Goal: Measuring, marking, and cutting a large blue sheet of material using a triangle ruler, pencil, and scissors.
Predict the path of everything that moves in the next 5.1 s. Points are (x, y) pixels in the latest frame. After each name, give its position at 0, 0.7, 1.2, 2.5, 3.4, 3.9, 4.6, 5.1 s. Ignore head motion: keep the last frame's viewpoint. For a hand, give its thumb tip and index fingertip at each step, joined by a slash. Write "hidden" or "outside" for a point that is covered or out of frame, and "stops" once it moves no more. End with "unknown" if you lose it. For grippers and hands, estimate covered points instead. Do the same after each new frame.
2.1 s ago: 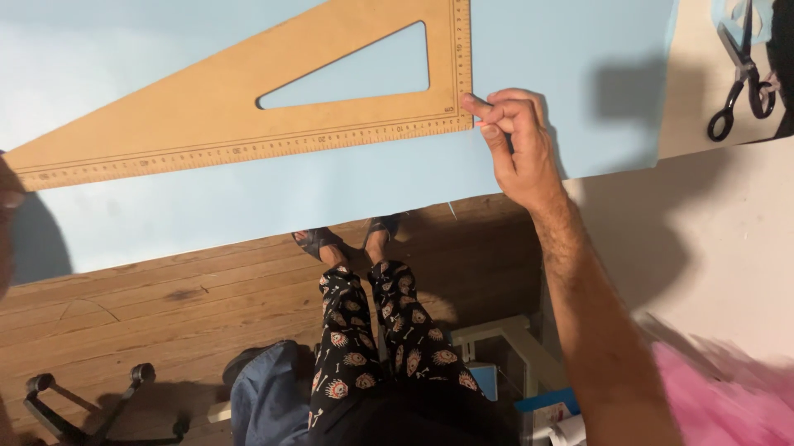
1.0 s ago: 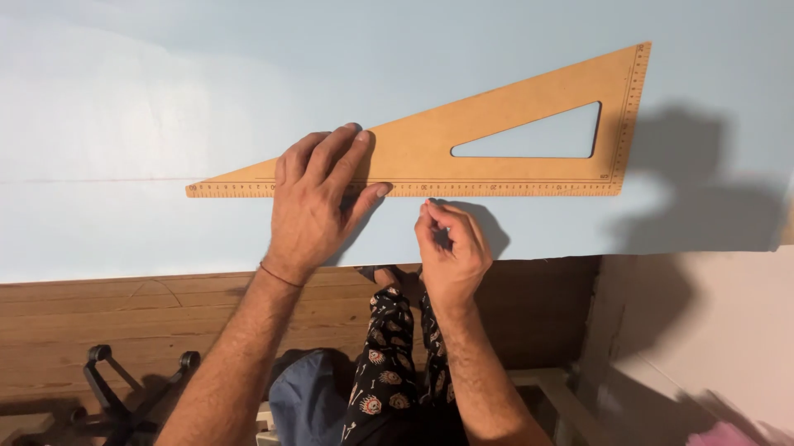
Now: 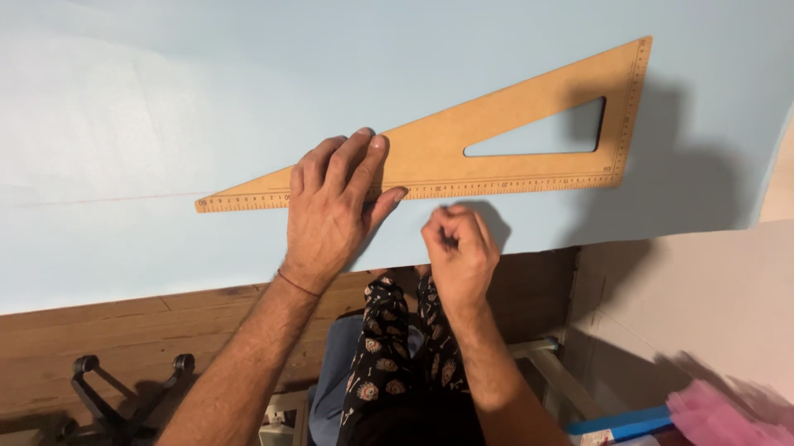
wooden triangle ruler: (450, 155) (452, 158) (450, 168) (452, 192) (448, 185) (452, 183) (448, 190) (445, 186)
small pink marking chalk: (443, 211) (445, 204) (557, 238) (648, 202) (643, 204) (641, 196) (434, 235) (438, 249)
left hand: (402, 193)/(380, 142) (406, 194)/(383, 143) (404, 215)/(383, 153) (403, 251)/(389, 186) (398, 246)/(383, 180) (402, 241)/(384, 175) (397, 243)/(379, 178) (392, 235)/(379, 180)
right hand: (441, 215)/(443, 228) (445, 211)/(445, 227) (556, 238)/(571, 225) (652, 204)/(647, 207) (652, 203)/(646, 202) (648, 198)/(644, 199) (433, 236)/(437, 245) (434, 249)/(433, 263)

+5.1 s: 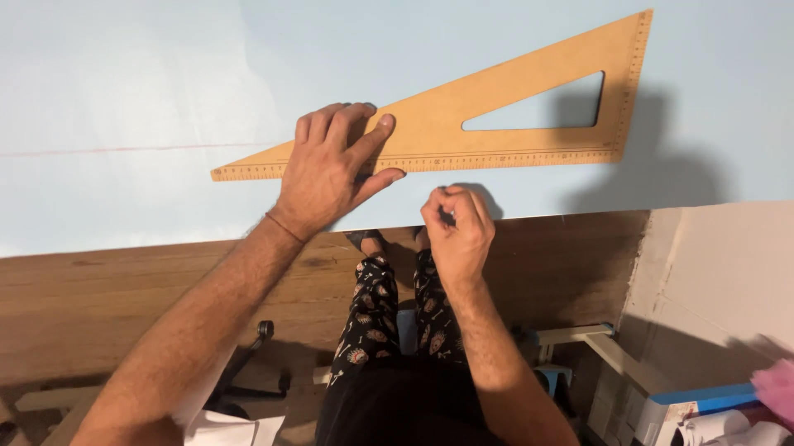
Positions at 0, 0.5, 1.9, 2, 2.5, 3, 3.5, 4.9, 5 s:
wooden triangle ruler: (449, 128) (449, 130) (363, 151) (369, 146) (366, 145) (368, 141) (362, 139) (346, 137) (347, 136)
small pink marking chalk: (443, 190) (444, 183) (568, 152) (571, 154) (571, 159) (565, 157) (559, 155) (342, 186) (346, 185)
left hand: (401, 172)/(390, 121) (401, 172)/(391, 121) (312, 206)/(286, 133) (314, 200)/(289, 132) (312, 199)/(289, 129) (312, 204)/(295, 133) (272, 198)/(237, 120) (262, 179)/(254, 120) (262, 179)/(254, 120)
right hand: (439, 190)/(438, 201) (442, 185)/(441, 196) (571, 155)/(569, 153) (574, 160)/(570, 158) (576, 162)/(571, 160) (568, 161)/(570, 158) (572, 159)/(573, 157) (347, 188)/(342, 195) (349, 190)/(344, 196)

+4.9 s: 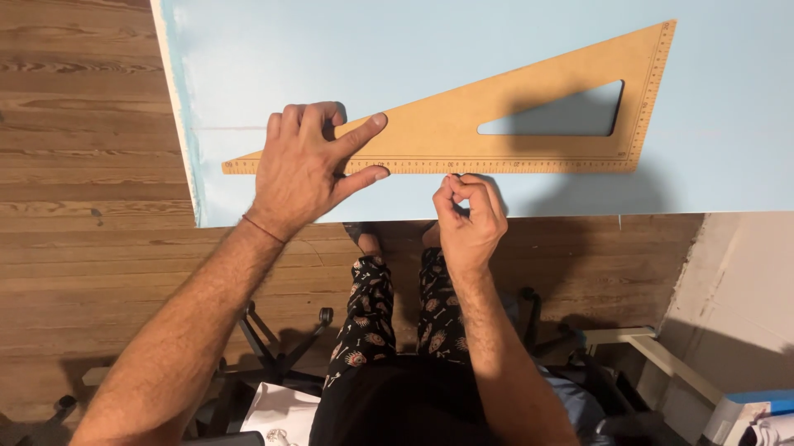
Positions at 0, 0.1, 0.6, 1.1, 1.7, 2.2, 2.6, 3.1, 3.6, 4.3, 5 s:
wooden triangle ruler: (464, 131) (465, 130) (465, 129) (471, 131) (379, 148) (270, 164) (265, 150) (259, 147) (258, 144) (251, 145) (242, 145)
small pink marking chalk: (450, 177) (452, 176) (453, 191) (562, 189) (520, 189) (482, 189) (492, 181) (476, 177) (471, 173) (245, 202) (231, 200)
left hand: (385, 171)/(383, 118) (385, 171)/(383, 118) (385, 169)/(383, 118) (388, 190)/(358, 108) (299, 194)/(269, 135) (201, 187)/(152, 156) (194, 165)/(141, 134) (193, 160)/(139, 130) (193, 161)/(139, 132) (187, 158)/(127, 142) (192, 159)/(120, 139)
right hand: (454, 178)/(451, 185) (454, 180)/(452, 186) (451, 192)/(452, 205) (575, 193)/(564, 193) (577, 163)/(581, 159) (481, 194)/(480, 189) (489, 183)/(491, 179) (478, 180)/(478, 176) (473, 178)/(476, 174) (250, 207)/(248, 214) (242, 206)/(236, 230)

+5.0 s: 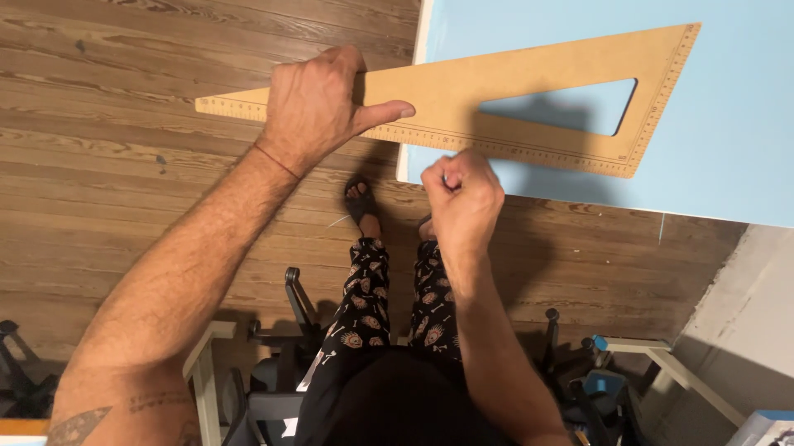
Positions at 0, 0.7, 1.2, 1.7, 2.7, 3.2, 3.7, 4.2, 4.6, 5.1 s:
wooden triangle ruler: (465, 105) (465, 101) (419, 103) (340, 242) (379, 265) (378, 268) (381, 273) (391, 271) (391, 270) (397, 275)
small pink marking chalk: (447, 159) (450, 148) (480, 243) (544, 158) (466, 92) (428, 176) (397, 244) (396, 238) (394, 238) (410, 245)
left hand: (410, 113)/(342, 82) (412, 110)/(344, 80) (355, 123)/(303, 125) (328, 300)/(324, 324) (372, 320)/(371, 338) (375, 320)/(377, 338) (380, 318)/(372, 333) (444, 147)/(432, 83) (441, 140)/(441, 82) (441, 146)/(444, 87)
right hand: (449, 167)/(454, 189) (452, 161)/(451, 178) (485, 249)/(486, 246) (551, 169)/(554, 163) (468, 95)/(466, 89) (396, 209)/(384, 191) (396, 249)/(394, 243) (398, 246)/(396, 238) (397, 243)/(395, 236) (413, 246)/(411, 239)

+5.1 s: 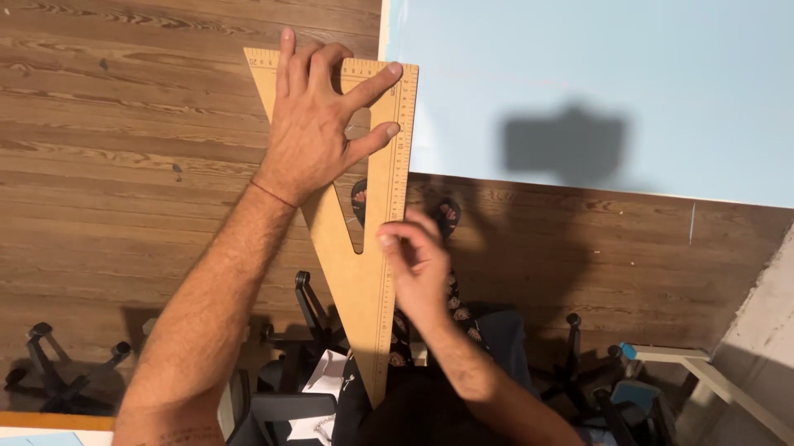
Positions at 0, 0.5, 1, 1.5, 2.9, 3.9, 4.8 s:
wooden triangle ruler: (360, 264) (352, 272) (347, 271) (350, 272) (553, 285) (563, 284) (597, 289)
small pink marking chalk: (383, 235) (431, 71) (418, 75) (451, 279) (541, 331) (548, 334) (688, 129)
left hand: (400, 126)/(400, 65) (394, 133)/(396, 70) (390, 132)/(391, 70) (386, 138)/(388, 74) (637, 163)/(624, 95) (647, 162)/(635, 98) (652, 165)/(639, 98)
right hand: (386, 236)/(384, 229) (432, 74)/(436, 69) (423, 84)/(422, 84) (445, 283)/(444, 276) (543, 337)/(534, 331) (552, 341)/(543, 335) (685, 138)/(688, 131)

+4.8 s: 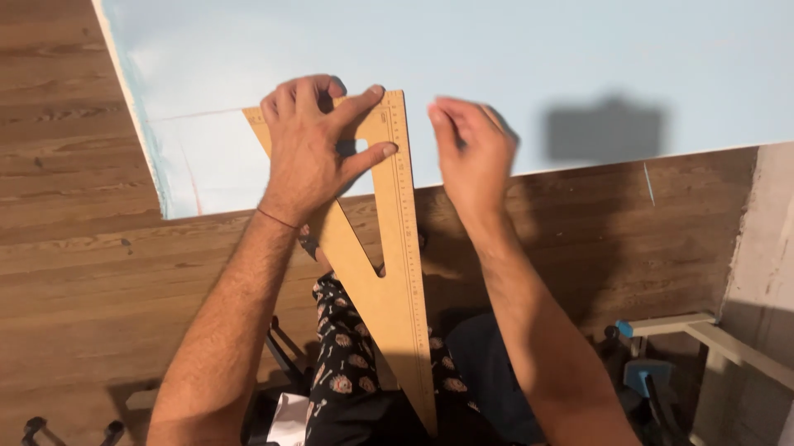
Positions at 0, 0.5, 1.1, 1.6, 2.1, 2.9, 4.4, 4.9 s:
wooden triangle ruler: (386, 286) (371, 285) (387, 294) (476, 290) (579, 266) (576, 261) (619, 252) (597, 280)
small pink marking chalk: (434, 107) (399, 91) (443, 348) (513, 350) (583, 336) (575, 336) (639, 301) (644, 331)
left hand: (395, 151)/(375, 88) (384, 153)/(368, 88) (386, 165)/(349, 101) (491, 146)/(442, 79) (654, 121)/(607, 63) (648, 122)/(609, 62) (647, 118)/(600, 64) (622, 156)/(569, 107)
right hand: (435, 116)/(437, 109) (407, 98)/(403, 98) (447, 350)/(438, 350) (514, 355)/(507, 346) (588, 338)/(576, 335) (582, 341)/(572, 338) (637, 301)/(628, 297) (651, 340)/(645, 334)

